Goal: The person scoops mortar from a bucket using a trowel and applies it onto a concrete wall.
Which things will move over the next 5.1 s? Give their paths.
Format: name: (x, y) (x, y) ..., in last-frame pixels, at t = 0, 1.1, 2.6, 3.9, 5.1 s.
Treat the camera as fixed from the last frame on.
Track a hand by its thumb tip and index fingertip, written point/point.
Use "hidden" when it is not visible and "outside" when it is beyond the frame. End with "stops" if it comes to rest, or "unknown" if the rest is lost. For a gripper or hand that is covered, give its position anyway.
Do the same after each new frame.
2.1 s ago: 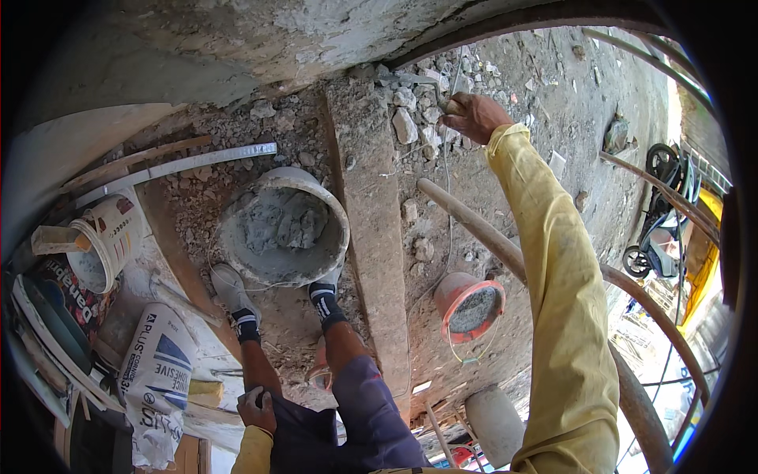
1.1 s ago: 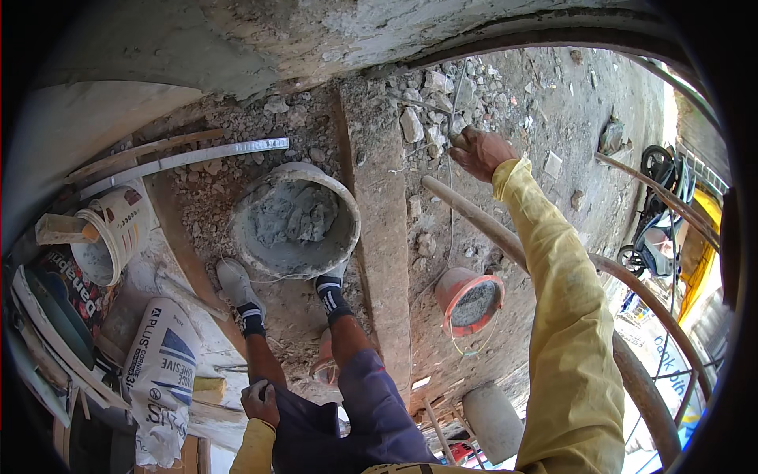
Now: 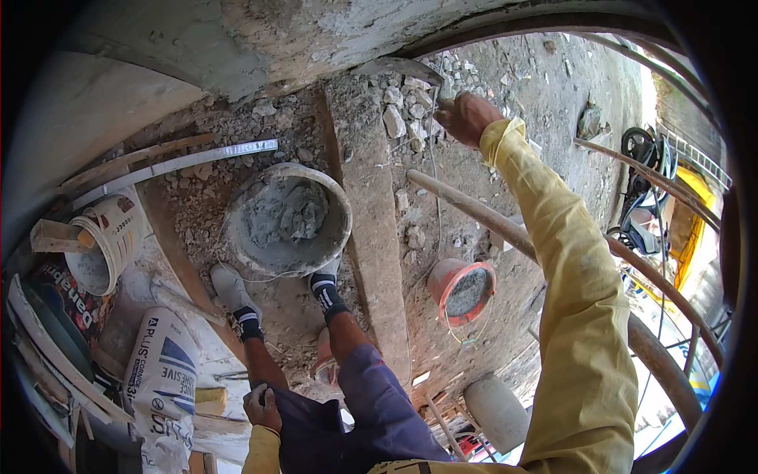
metal trowel with wooden handle: (420, 71) (273, 254) (424, 74) (419, 105) (484, 69)
left hand: (270, 392)/(265, 388) (226, 252)/(225, 232) (260, 363)/(248, 353) (269, 372)/(263, 364) (267, 373)/(264, 364)
right hand: (437, 113)/(443, 113) (315, 278)/(317, 266) (455, 120)/(448, 103) (436, 143)/(447, 141) (506, 113)/(517, 129)

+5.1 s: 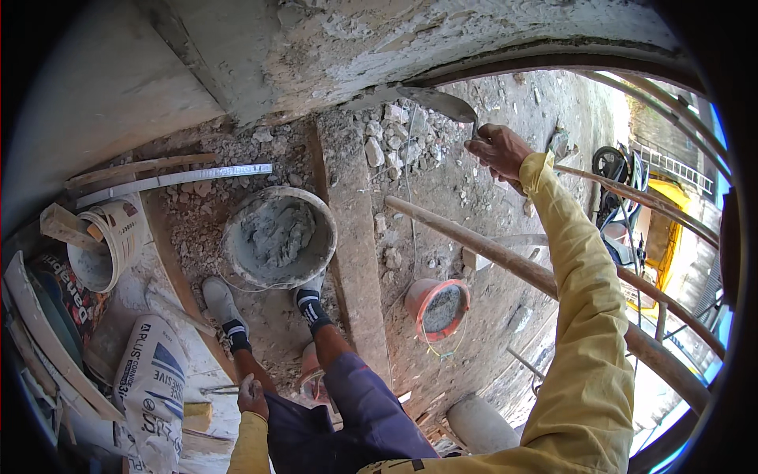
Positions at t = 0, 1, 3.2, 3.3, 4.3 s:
metal trowel with wooden handle: (451, 107) (456, 101) (314, 253) (302, 259) (278, 259)
left hand: (256, 382)/(252, 375) (257, 383)/(252, 375) (271, 405)/(254, 395) (273, 403)/(254, 393) (216, 280)/(213, 257)
right hand: (468, 142)/(478, 155) (474, 141)/(483, 149) (345, 288)/(345, 269) (341, 289)/(340, 268) (287, 296)/(294, 278)

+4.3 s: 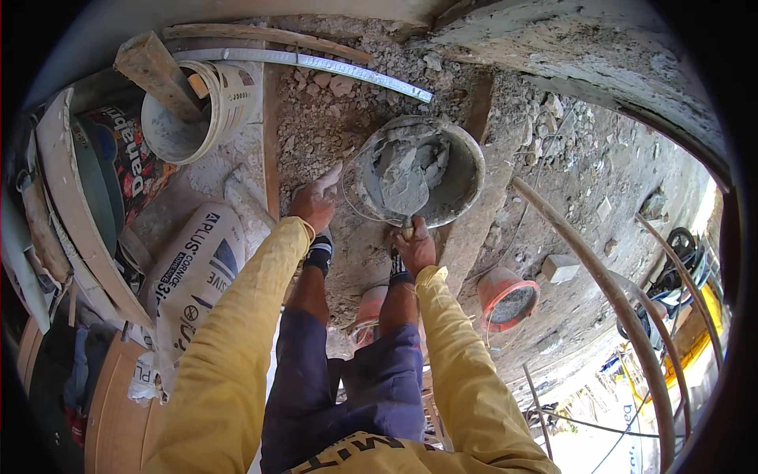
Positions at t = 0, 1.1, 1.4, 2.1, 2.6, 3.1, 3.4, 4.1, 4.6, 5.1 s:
metal trowel with wooden handle: (405, 194) (627, 133) (645, 142) (627, 152) (650, 145) (684, 185) (640, 151) (621, 158) (631, 144) (675, 188)
left hand: (334, 191)/(339, 164) (312, 336)/(305, 318) (306, 339)/(298, 323) (316, 348)/(305, 332) (306, 347)/(299, 333) (302, 346)/(294, 332) (303, 346)/(296, 332) (295, 353)/(289, 340) (297, 350)/(289, 337) (301, 350)/(294, 336)
right hand: (399, 235)/(413, 220) (633, 183)/(636, 178) (650, 193)/(651, 188) (632, 201)/(638, 196) (658, 204)/(665, 201) (681, 237)/(684, 231) (650, 199)/(651, 196) (626, 195)/(630, 191) (636, 196)/(644, 190) (654, 236)/(663, 236)

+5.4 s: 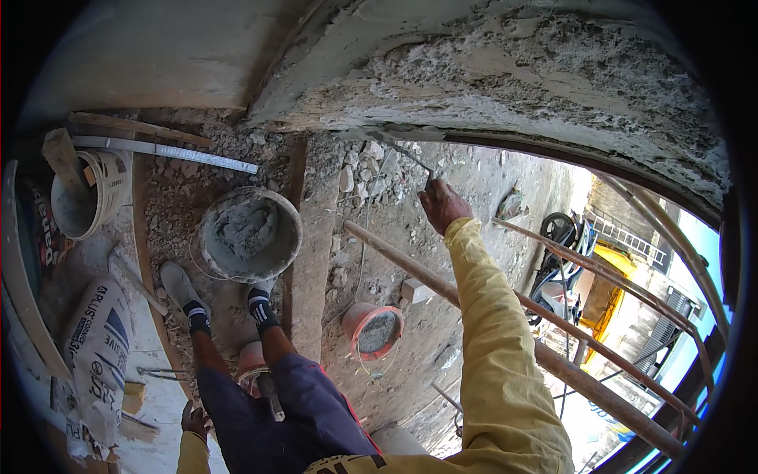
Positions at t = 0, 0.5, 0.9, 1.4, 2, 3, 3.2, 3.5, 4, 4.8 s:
metal trowel with wooden handle: (410, 155) (425, 169) (446, 153) (366, 160) (381, 156) (379, 150) (400, 156) (370, 156) (382, 159) (279, 228)
left hand: (197, 410)/(189, 399) (194, 412)/(186, 403) (196, 418)/(187, 408) (208, 417)/(202, 412) (212, 419)/(212, 416) (210, 424)/(201, 419) (216, 419)/(213, 414) (210, 424)/(212, 419) (210, 415)/(206, 409) (197, 228)/(192, 230)
right hand: (425, 194)/(436, 188) (435, 205)/(445, 199) (451, 195)/(463, 190) (377, 191)/(387, 183) (382, 181)/(391, 178) (382, 179)/(392, 176) (398, 191)/(408, 186) (373, 182)/(381, 176) (386, 189)/(395, 185) (269, 252)/(278, 255)

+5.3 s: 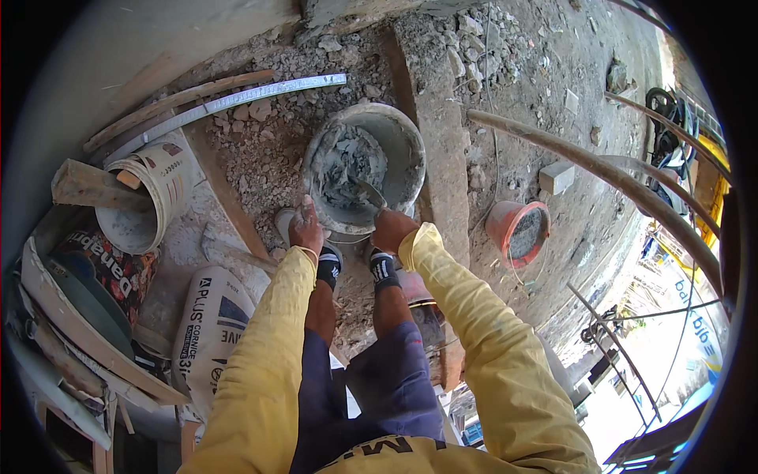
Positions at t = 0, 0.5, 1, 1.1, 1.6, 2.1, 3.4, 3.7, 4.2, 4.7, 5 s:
metal trowel with wooden handle: (372, 196) (385, 235) (385, 235) (385, 235) (385, 235) (357, 225) (378, 226) (351, 212) (354, 251) (381, 231) (361, 244)
gray-white mortar bucket: (364, 168) (329, 206) (369, 225) (349, 217) (357, 219) (351, 212) (348, 222) stops
left hand: (313, 199)/(306, 200) (260, 226)/(257, 227) (305, 252)/(296, 245) (278, 248)/(265, 242) (290, 249)/(285, 248) (290, 242)/(290, 246) (294, 247)/(296, 252) (293, 246)/(294, 251) (300, 246)/(300, 248) (300, 246)/(300, 245) (295, 244)/(292, 248)
right hand: (378, 233)/(383, 230) (400, 319)/(397, 317) (388, 288)/(391, 284) (378, 294)/(371, 288) (394, 279)/(395, 262) (335, 255)/(342, 249) (386, 268)/(388, 262) (346, 249)/(350, 248) (361, 285)/(364, 282) (369, 264)/(372, 268) (349, 293)/(350, 290)

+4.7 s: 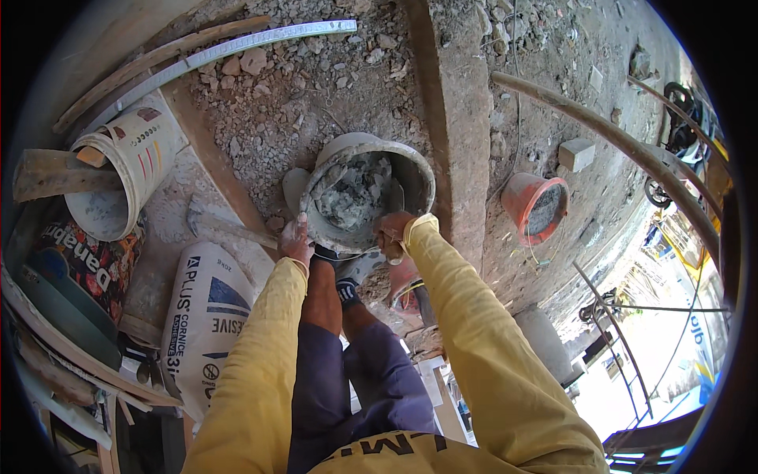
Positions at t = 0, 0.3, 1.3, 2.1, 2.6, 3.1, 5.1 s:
metal trowel with wooden handle: (394, 199) (371, 214) (389, 195) (339, 203) (356, 158) (400, 190) (410, 198)
gray-white mortar bucket: (367, 193) (360, 193) (358, 183) (354, 179) (354, 176) (356, 183) (389, 166)
left hand: (301, 215)/(301, 213) (296, 212)/(293, 216) (296, 214)/(292, 218) (291, 213)/(288, 216) (292, 214)/(289, 217) (294, 212)/(296, 217) (375, 152)/(357, 172)
right hand: (379, 236)/(382, 240) (356, 267)/(357, 264) (373, 224)/(373, 227) (340, 241)/(347, 236) (348, 212)/(351, 208) (394, 233)/(394, 225) (412, 238)/(417, 235)

